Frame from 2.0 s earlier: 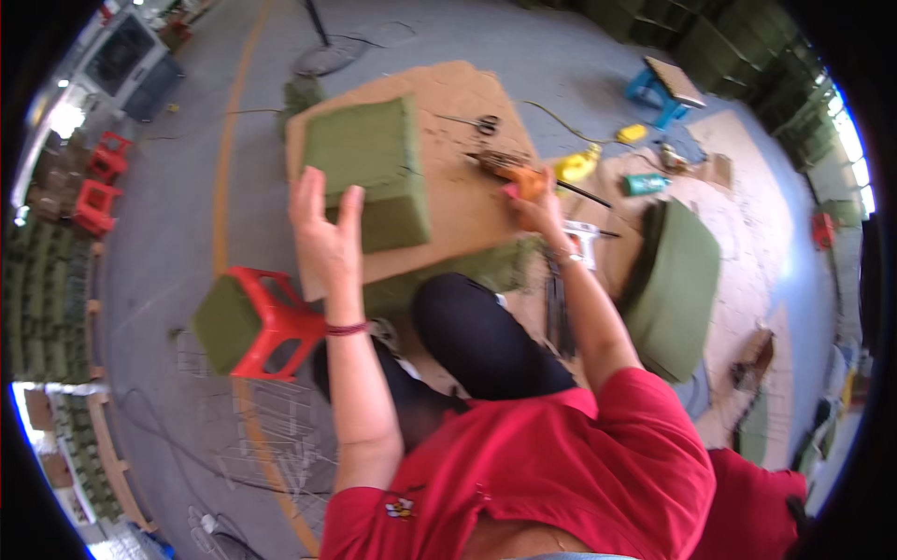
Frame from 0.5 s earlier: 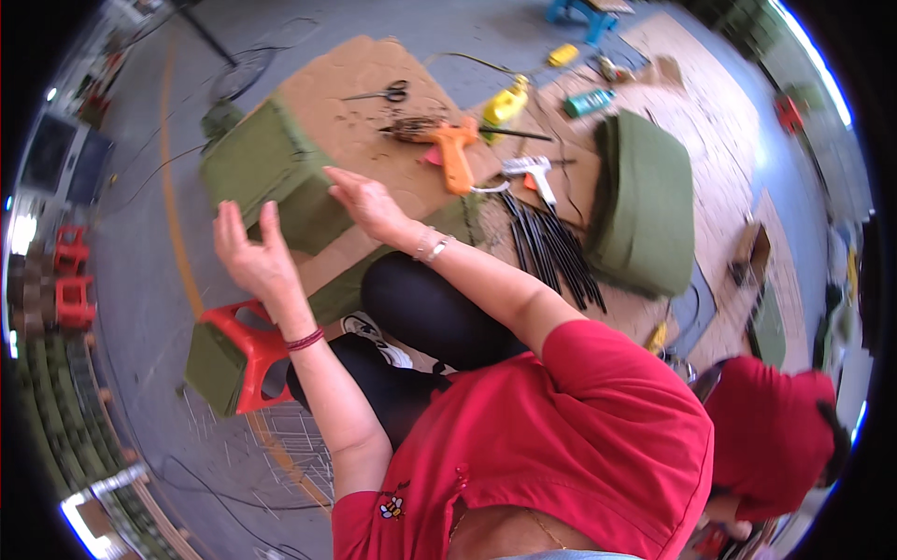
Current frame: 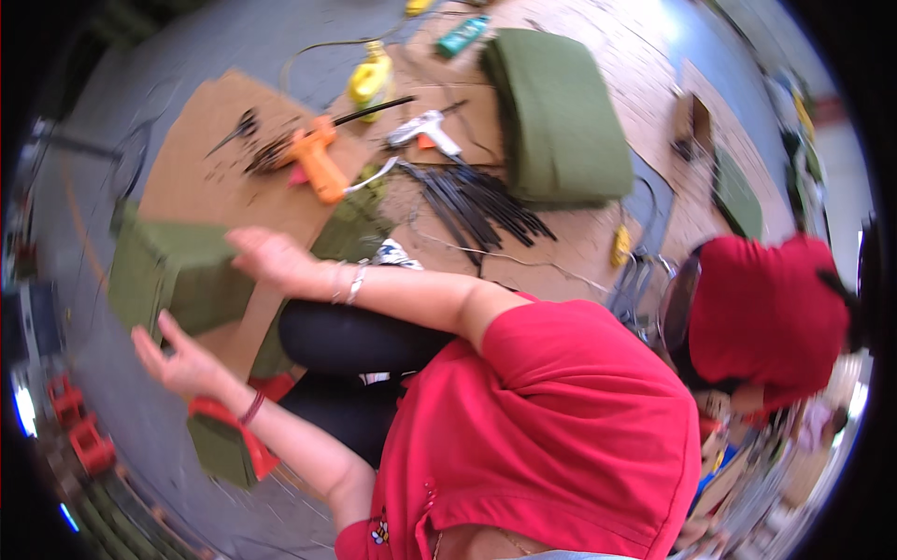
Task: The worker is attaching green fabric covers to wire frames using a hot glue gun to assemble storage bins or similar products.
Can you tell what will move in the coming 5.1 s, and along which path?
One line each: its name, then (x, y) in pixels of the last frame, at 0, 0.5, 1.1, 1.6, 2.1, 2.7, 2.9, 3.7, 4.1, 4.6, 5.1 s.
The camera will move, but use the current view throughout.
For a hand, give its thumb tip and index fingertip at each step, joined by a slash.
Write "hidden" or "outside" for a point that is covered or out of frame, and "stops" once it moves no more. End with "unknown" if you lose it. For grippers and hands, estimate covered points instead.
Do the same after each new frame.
left hand: (163, 314)/(141, 327) (165, 364)/(166, 361) (169, 306)/(184, 293) (175, 294)/(190, 288) (167, 324)/(181, 314) (163, 343)/(173, 338) (148, 358)/(145, 351) (159, 339)/(152, 332) (154, 355)/(153, 344) (143, 360)/(134, 349) (144, 361)/(142, 354)
right hand: (240, 267)/(234, 238) (218, 258)/(227, 280) (183, 270)/(190, 279) (182, 266)/(192, 279) (180, 275)/(191, 286) (191, 275)/(198, 279) (205, 241)/(205, 220) (242, 199)/(247, 211) (248, 309)/(218, 257) (255, 304)/(238, 263) (290, 220)/(289, 212)

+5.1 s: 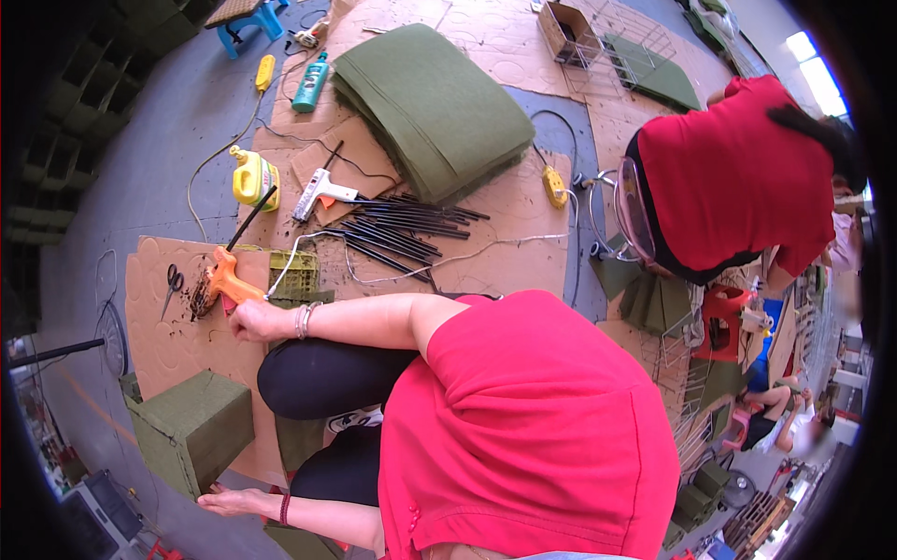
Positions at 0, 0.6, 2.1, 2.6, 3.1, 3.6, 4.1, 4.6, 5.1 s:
green fabric-covered wire bin: (191, 428) (192, 432) (181, 434) (180, 421) (184, 400) (187, 408) (192, 418) (185, 460) (178, 455)
left hand: (196, 500)/(195, 496) (198, 501)/(196, 502) (218, 480)/(213, 464) (193, 432)/(188, 434) (181, 417)/(184, 421) (188, 436)/(192, 430) (194, 440)/(196, 428) (213, 492)/(203, 493) (207, 482)/(193, 485)
right hand: (243, 340)/(240, 333) (455, 189)/(450, 197) (245, 416)/(213, 374) (236, 365)/(202, 342) (234, 306)/(213, 288) (209, 312)/(190, 299) (228, 325)/(213, 313) (220, 337)/(213, 325) (179, 397)/(156, 389)

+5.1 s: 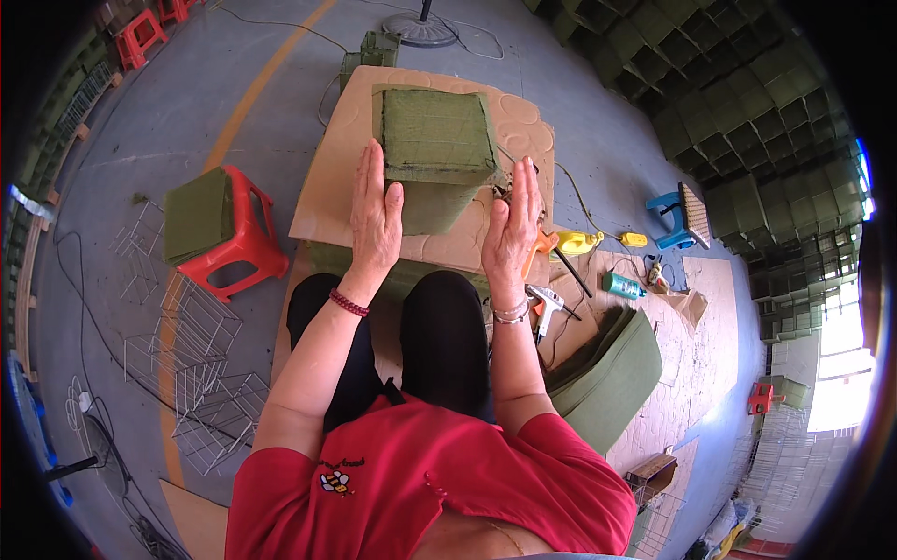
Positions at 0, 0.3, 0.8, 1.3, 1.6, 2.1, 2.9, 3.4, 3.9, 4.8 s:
green fabric-covered wire bin: (435, 154) (434, 153) (434, 153) (433, 154) (435, 157) (435, 157) (435, 157) (435, 157) (456, 156) (452, 163)
left hand: (397, 183)/(373, 142) (396, 183)/(374, 145) (397, 183)/(373, 146) (391, 182)/(369, 147) (384, 180)/(355, 143) (364, 177)/(337, 144) (497, 339)/(508, 305) (418, 179)/(385, 132) (462, 230)/(454, 185) (394, 185)/(382, 175)
right hand: (501, 197)/(516, 171) (554, 202)/(542, 218) (495, 186)/(498, 177) (496, 356)/(496, 361) (517, 441)/(512, 440) (493, 221)/(501, 201) (619, 368)/(622, 368) (518, 254)/(527, 233) (508, 166)/(495, 156) (518, 223)/(532, 183)

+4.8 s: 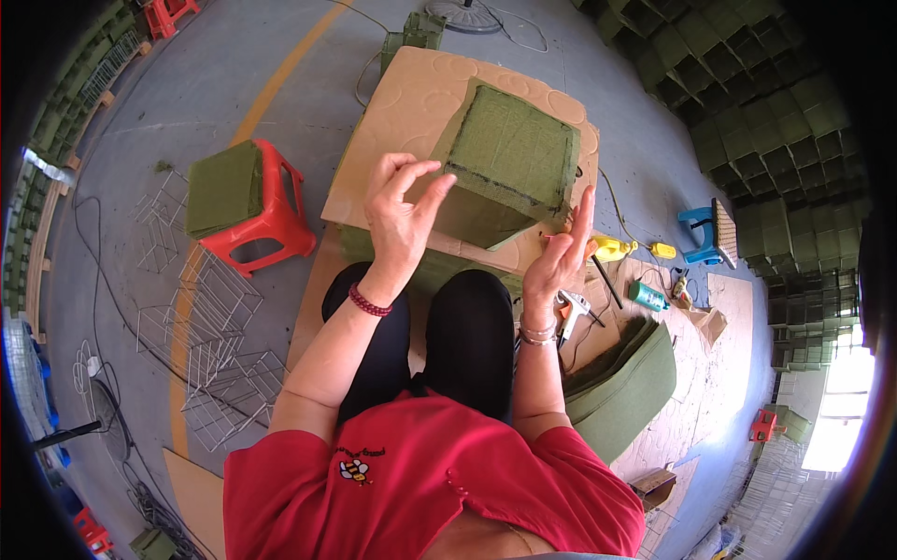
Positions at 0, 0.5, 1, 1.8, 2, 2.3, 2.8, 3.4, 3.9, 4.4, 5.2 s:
green fabric-covered wire bin: (507, 161) (514, 157) (511, 155) (502, 187) (499, 196) (493, 207) (496, 230) (483, 251) (470, 252) (477, 247) (472, 252)
left hand: (443, 177)/(432, 165) (483, 195)/(474, 147) (479, 191)/(483, 150) (457, 246)/(460, 200) (450, 266)/(452, 219) (454, 280)/(453, 229) (507, 203)/(502, 151) (488, 190)/(495, 171) (482, 180)/(479, 171) (517, 198)/(510, 166) (509, 182)/(482, 173)
right hand: (571, 233)/(586, 192) (490, 210)/(527, 172) (480, 213)/(516, 167) (494, 253)/(543, 181) (488, 269)/(540, 195) (480, 277)/(533, 201) (485, 288)/(533, 212) (469, 229)/(514, 193) (456, 239)/(509, 186) (468, 238)/(512, 187) (468, 237)/(490, 180)

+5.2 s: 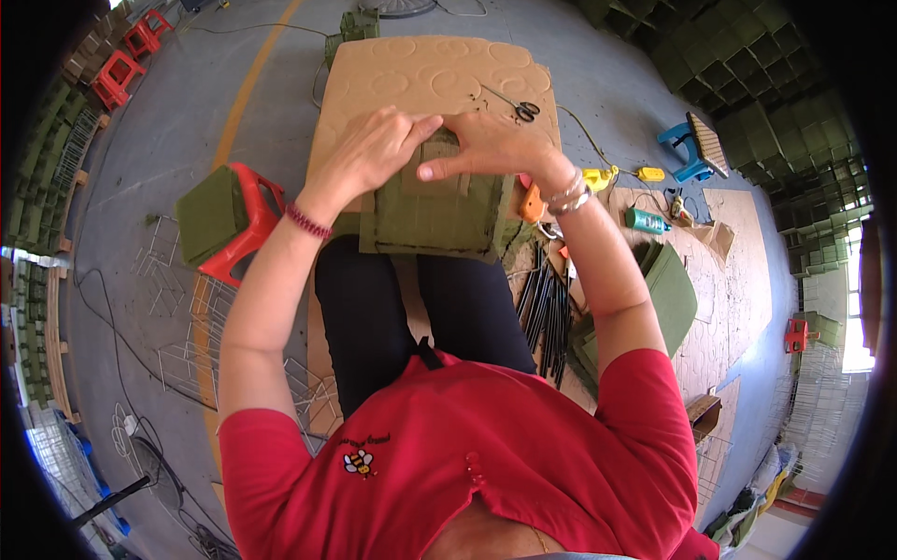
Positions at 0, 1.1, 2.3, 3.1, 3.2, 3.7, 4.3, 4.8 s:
green fabric-covered wire bin: (435, 196) (439, 159) (438, 162) (444, 117) (451, 118) (479, 116) (478, 102) (385, 117)
left hand: (442, 118)/(424, 123) (457, 82)/(415, 111) (433, 78)/(439, 82) (375, 76)/(375, 55) (390, 82)/(386, 60) (435, 133)/(433, 121) (403, 108)/(414, 106) (320, 123)/(325, 129)
right hand: (420, 177)/(435, 128) (511, 111)/(512, 79) (450, 112)/(463, 85) (546, 87)/(524, 67) (533, 98)/(512, 78) (498, 157)/(497, 147) (529, 131)/(501, 122) (496, 97)/(480, 93)

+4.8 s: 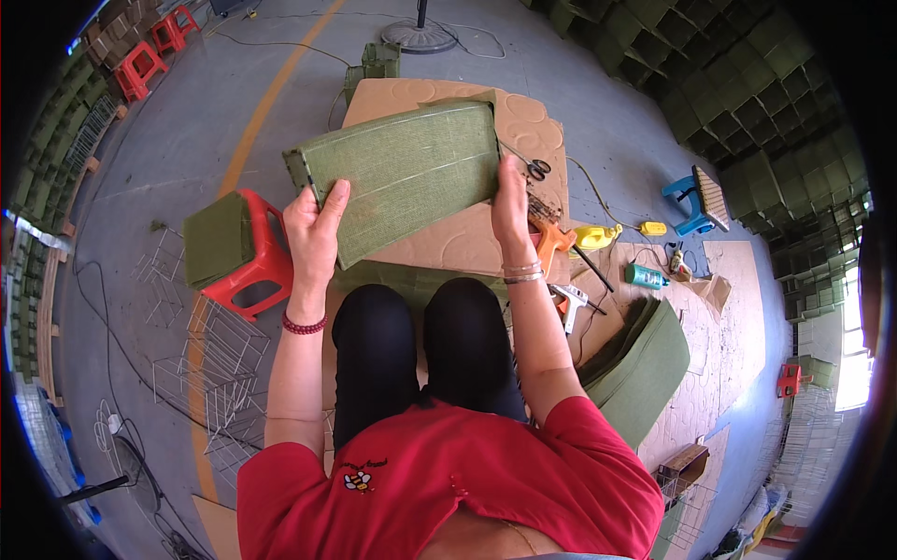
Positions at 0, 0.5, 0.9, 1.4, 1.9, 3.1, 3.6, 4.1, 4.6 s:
green fabric-covered wire bin: (402, 175) (377, 178) (410, 202) (392, 229) (369, 267) (392, 195) (360, 168) (269, 87) (279, 140)
left hand: (339, 181)/(343, 186) (392, 241)/(363, 244) (413, 300)/(418, 291) (390, 355)/(406, 331) (372, 384)/(383, 360) (406, 272)/(419, 251) (349, 129)/(333, 133) (260, 60)/(247, 78) (279, 114)/(274, 120)
right hand: (513, 161)/(496, 153) (473, 176)/(464, 166) (512, 173)/(498, 162) (517, 165)/(504, 155) (511, 143)/(496, 143) (482, 149)/(461, 150) (433, 179)/(420, 179) (443, 196)/(434, 193) (470, 212)/(464, 207)

